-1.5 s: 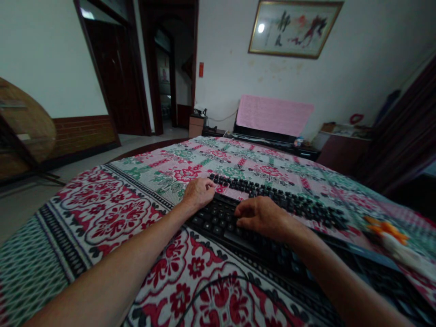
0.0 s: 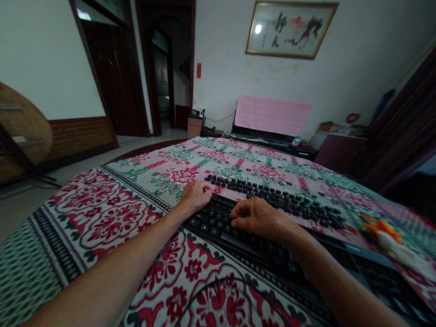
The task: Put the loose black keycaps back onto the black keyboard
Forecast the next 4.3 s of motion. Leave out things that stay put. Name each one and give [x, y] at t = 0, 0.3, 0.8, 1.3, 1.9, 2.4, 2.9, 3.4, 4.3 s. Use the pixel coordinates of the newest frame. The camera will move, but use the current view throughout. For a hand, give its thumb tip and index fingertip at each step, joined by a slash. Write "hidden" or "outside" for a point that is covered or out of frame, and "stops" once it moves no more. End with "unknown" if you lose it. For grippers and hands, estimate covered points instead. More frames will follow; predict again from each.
black keycap: hidden hidden hidden hidden [249, 196] [249, 196] [249, 205] [245, 223] [241, 224]
right hand: [235, 225]/[233, 223] [237, 226]/[232, 226] [237, 224]/[234, 226] [239, 224]/[233, 227] [256, 196]/[251, 192] [252, 197]/[251, 196] [255, 205]/[253, 211] [251, 229]/[252, 236] [247, 229]/[250, 237]

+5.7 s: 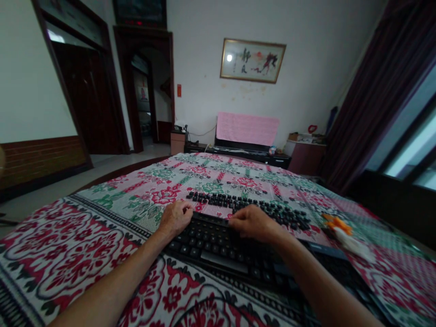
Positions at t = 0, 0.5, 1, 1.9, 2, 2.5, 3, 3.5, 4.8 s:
black keycap: hidden [235, 211] [234, 212] [229, 243] stops
left hand: [190, 209]/[192, 212] [190, 209]/[192, 211] [189, 209]/[192, 212] [190, 210]/[192, 212] [190, 210]/[192, 212] [212, 217]/[210, 218] [229, 240]/[223, 240] [228, 241]/[223, 241] [230, 244]/[225, 242]
right hand: [234, 222]/[235, 232] [240, 213]/[235, 210] [239, 215]/[236, 216] [234, 249]/[230, 245] [234, 249]/[230, 247] [236, 249]/[232, 249] [235, 249]/[230, 248] [236, 244]/[233, 247] [241, 243]/[237, 249]

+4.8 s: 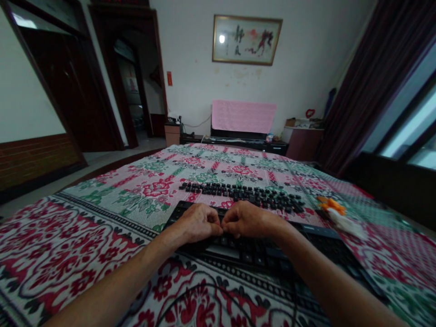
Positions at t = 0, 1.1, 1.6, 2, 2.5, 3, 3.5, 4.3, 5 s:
black keycap: hidden hidden [236, 198] [235, 199] [232, 202] [227, 228] [227, 230] [229, 233] [230, 227]
left hand: [222, 231]/[218, 229] [215, 217]/[216, 222] [204, 204]/[207, 208] [205, 204]/[208, 209] [206, 204]/[208, 207] [208, 207]/[210, 210] [214, 214]/[218, 214] [226, 233]/[230, 232] [222, 228]/[225, 229]
right hand: [232, 229]/[229, 236] [240, 208]/[237, 214] [241, 199]/[236, 197] [238, 201]/[237, 201] [238, 200]/[236, 202] [234, 233]/[229, 230] [233, 236]/[230, 235] [236, 234]/[231, 236] [241, 222]/[237, 228]

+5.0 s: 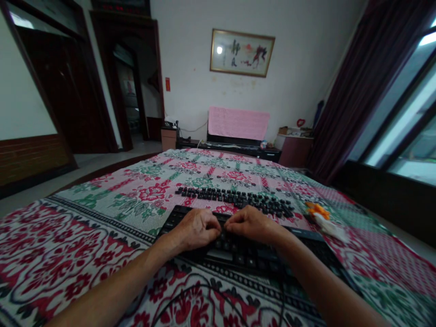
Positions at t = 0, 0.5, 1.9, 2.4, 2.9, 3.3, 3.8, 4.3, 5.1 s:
black keycap: hidden [237, 201] [236, 224] [226, 224] [225, 224] [223, 218] [236, 226] [230, 236] [232, 239]
left hand: [217, 231]/[220, 233] [207, 214]/[212, 217] [212, 215]/[215, 217] [226, 224]/[235, 219] [222, 224]/[229, 219] [223, 219]/[227, 211] [214, 213]/[220, 207] [213, 215]/[219, 214] [220, 239]/[231, 241]
right hand: [234, 225]/[230, 231] [239, 204]/[238, 204] [244, 227]/[237, 222] [233, 230]/[228, 225] [234, 229]/[225, 225] [229, 223]/[224, 219] [239, 230]/[236, 229] [236, 241]/[231, 241] [236, 241]/[232, 242]

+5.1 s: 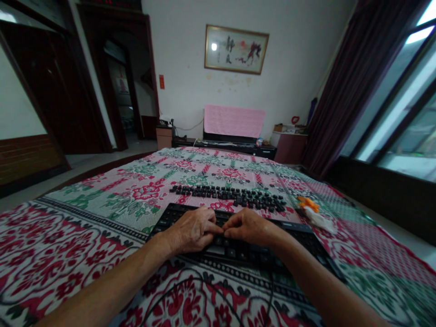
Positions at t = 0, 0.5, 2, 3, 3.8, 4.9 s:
left hand: [213, 234]/[223, 236] [213, 237]/[220, 239] [206, 221]/[217, 221] [233, 207]/[237, 204] [231, 204]/[232, 202] [231, 206]/[232, 204]
right hand: [228, 235]/[224, 237] [231, 235]/[225, 239] [243, 203]/[234, 199] [241, 214]/[230, 208] [246, 207]/[241, 203] [234, 210]/[232, 207]

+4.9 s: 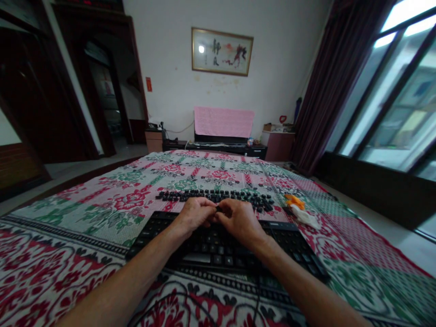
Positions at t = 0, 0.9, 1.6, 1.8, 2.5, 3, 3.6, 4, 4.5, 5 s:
black keycap: [217, 210] [215, 238] [217, 239] [217, 239] [216, 240] hidden hidden hidden hidden hidden
black keycap: hidden hidden hidden hidden hidden [239, 208] [232, 205] [233, 206] [228, 229] [225, 237]
left hand: [217, 210]/[218, 208] [210, 229]/[212, 231] [216, 237]/[213, 239] [218, 238]/[213, 238] [218, 240]/[211, 240] [213, 219]/[212, 225] [209, 211]/[208, 216] [212, 215]/[210, 221] [216, 221]/[216, 224] [221, 232]/[219, 234]
right hand: [220, 214]/[218, 211] [223, 243]/[218, 244] [222, 241]/[220, 242] [221, 240]/[220, 242] [220, 240]/[222, 247] [245, 210]/[241, 212] [236, 207]/[232, 203] [237, 208]/[234, 208] [235, 234]/[231, 233] [231, 243]/[227, 242]

